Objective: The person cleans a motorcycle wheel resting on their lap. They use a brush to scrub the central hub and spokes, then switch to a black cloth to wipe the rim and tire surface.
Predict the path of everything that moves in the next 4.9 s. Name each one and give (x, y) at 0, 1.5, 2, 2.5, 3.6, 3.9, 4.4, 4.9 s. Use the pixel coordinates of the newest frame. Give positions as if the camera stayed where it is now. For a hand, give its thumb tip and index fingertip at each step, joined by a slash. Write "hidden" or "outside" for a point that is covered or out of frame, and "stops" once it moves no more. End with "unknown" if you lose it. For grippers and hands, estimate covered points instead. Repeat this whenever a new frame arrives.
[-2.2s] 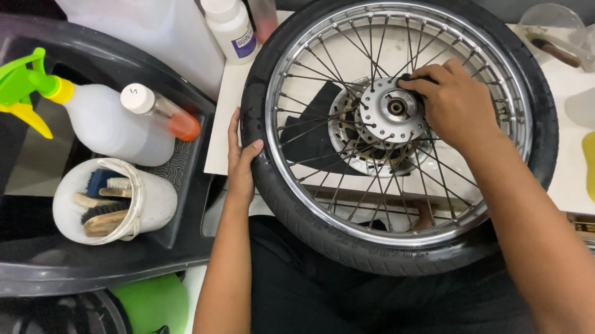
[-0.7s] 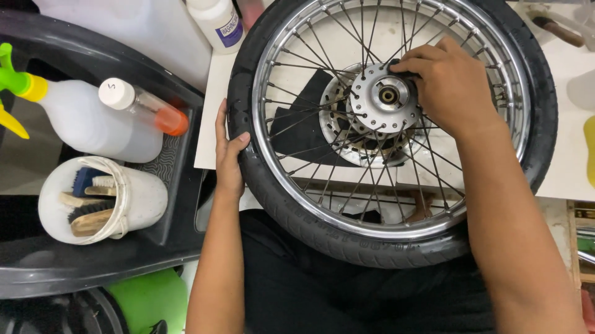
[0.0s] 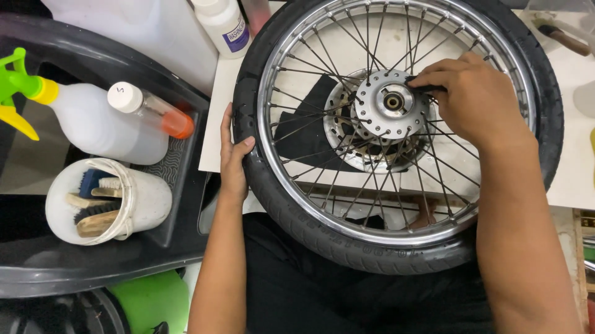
small black cloth: (420, 85) (423, 73) (414, 82) (427, 107) (424, 105) (424, 126) (452, 118) (425, 114)
right hand: (444, 92)/(414, 86) (433, 81)/(418, 72) (428, 94)/(410, 86) (438, 114)/(423, 102) (428, 116)/(418, 101) (430, 137)/(418, 121) (447, 108)/(442, 92) (428, 127)/(418, 110)

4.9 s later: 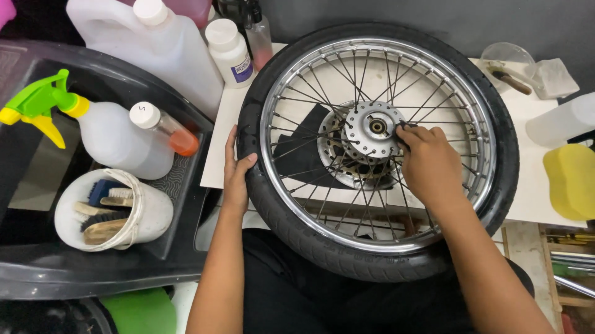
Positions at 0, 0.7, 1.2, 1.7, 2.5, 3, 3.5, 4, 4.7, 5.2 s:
small black cloth: (404, 137) (420, 157) (396, 146) (393, 155) (379, 150) (378, 163) (370, 148) (375, 158) (358, 145) (362, 158)
right hand: (407, 148)/(398, 134) (418, 147)/(414, 136) (406, 160)/(395, 144) (404, 174)/(387, 159) (390, 166)/(378, 153) (386, 177)/(375, 164) (380, 165)/(365, 151) (384, 177)/(369, 161) (375, 159)/(356, 146) (377, 168)/(361, 162)

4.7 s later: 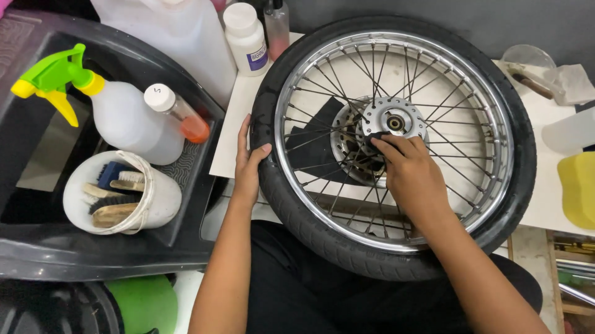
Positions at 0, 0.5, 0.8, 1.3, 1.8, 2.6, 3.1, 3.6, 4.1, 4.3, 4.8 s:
small black cloth: (376, 141) (380, 155) (406, 156) (394, 155) (392, 147) (385, 153) (398, 155) (370, 134) (380, 151) (377, 153) (361, 123)
right hand: (392, 157)/(374, 142) (395, 165)/(378, 158) (414, 154)/(406, 145) (406, 168)/(390, 154) (400, 161)/(388, 147) (399, 169)/(382, 157) (396, 154)/(389, 140) (384, 153)/(366, 140) (396, 171)/(379, 156) (383, 154)/(372, 142) (376, 137)/(360, 123)

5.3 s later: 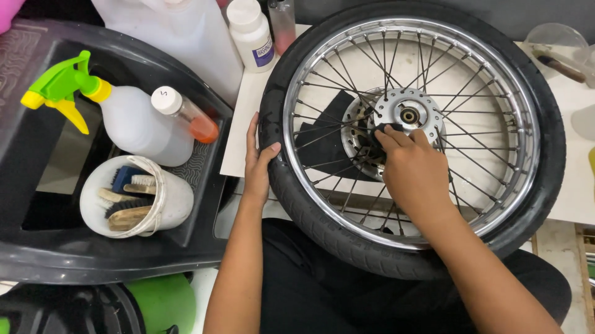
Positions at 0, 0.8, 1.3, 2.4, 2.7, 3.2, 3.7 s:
small black cloth: (383, 135) (408, 153) (425, 112) (423, 125) (423, 135) (421, 111) (427, 119)
right hand: (399, 153)/(380, 136) (408, 147)/(406, 133) (441, 115)/(421, 102) (444, 140)/(430, 123) (444, 143)/(426, 120) (446, 119)/(419, 102) (436, 131)/(431, 119)

